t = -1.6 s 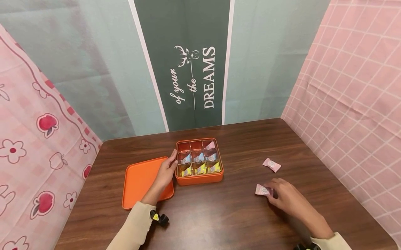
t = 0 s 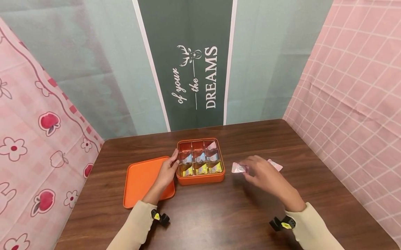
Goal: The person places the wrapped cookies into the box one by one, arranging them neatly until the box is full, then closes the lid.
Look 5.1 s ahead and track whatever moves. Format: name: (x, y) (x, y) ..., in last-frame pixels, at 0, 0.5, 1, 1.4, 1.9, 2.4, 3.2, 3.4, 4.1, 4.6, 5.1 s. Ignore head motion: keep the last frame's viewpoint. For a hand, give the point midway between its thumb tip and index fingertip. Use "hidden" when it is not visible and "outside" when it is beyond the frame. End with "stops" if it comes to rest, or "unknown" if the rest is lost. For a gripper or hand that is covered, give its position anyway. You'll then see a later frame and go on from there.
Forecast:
pink wrapped cookie: (239, 168) (232, 162) (226, 160) (218, 157) (214, 154) (209, 150) (205, 146) (205, 146) (200, 144) (197, 146) (197, 146)
right hand: (246, 171) (238, 165) (233, 164) (226, 160) (220, 156) (214, 152) (211, 149) (210, 148) (205, 145) stops

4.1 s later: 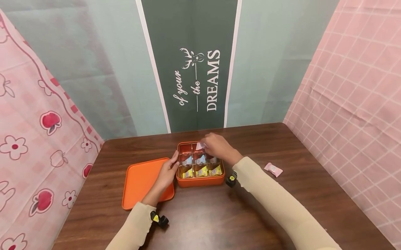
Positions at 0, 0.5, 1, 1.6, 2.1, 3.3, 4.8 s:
right hand: (206, 147) (204, 149) (203, 149) (203, 150) (204, 151) (227, 155) (269, 162)

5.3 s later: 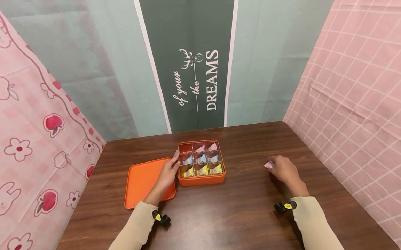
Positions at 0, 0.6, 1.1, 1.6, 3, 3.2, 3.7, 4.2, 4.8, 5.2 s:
pink wrapped cookie: (270, 165) (272, 167) (274, 167) (273, 167) (265, 164) (264, 163) (260, 158) (251, 152) (239, 148) (232, 149)
right hand: (275, 166) (278, 168) (282, 170) (281, 170) (275, 167) (274, 166) (269, 161) (260, 155) (248, 151) (241, 151)

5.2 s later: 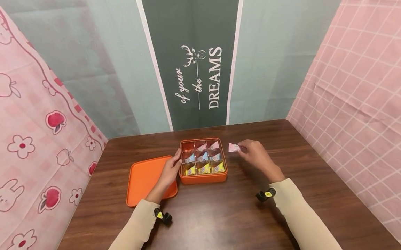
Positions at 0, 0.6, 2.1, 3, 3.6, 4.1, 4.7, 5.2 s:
pink wrapped cookie: (235, 148) (226, 148) (202, 144) (193, 143) (189, 146) (187, 147) stops
right hand: (243, 150) (233, 151) (208, 146) (198, 144) (195, 148) (193, 148) (190, 149) (190, 151)

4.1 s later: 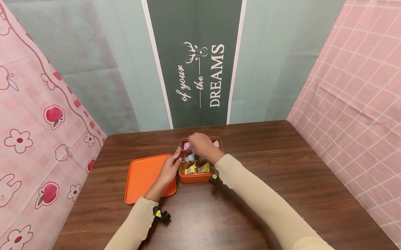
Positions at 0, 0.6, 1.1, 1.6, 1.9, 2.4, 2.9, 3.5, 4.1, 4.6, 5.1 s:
right hand: (193, 147) (190, 148) (190, 149) (190, 152) (190, 152) (191, 150) (196, 150) (205, 151) (218, 151) (219, 151) (212, 150)

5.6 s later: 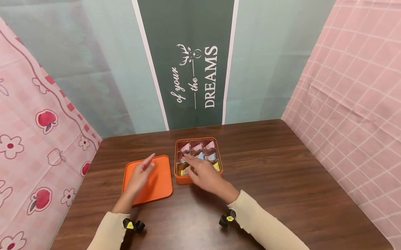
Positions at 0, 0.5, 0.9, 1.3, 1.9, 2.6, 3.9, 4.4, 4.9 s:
orange square lid: (147, 180) (147, 180) (147, 180) (146, 181) (146, 181) (148, 186) (150, 183) (160, 170) (167, 156)
left hand: (157, 159) (143, 164) (135, 169) unknown
right hand: (187, 164) (172, 180) (167, 190) (168, 194) (168, 194) (166, 199) (171, 180) (183, 165) (197, 147)

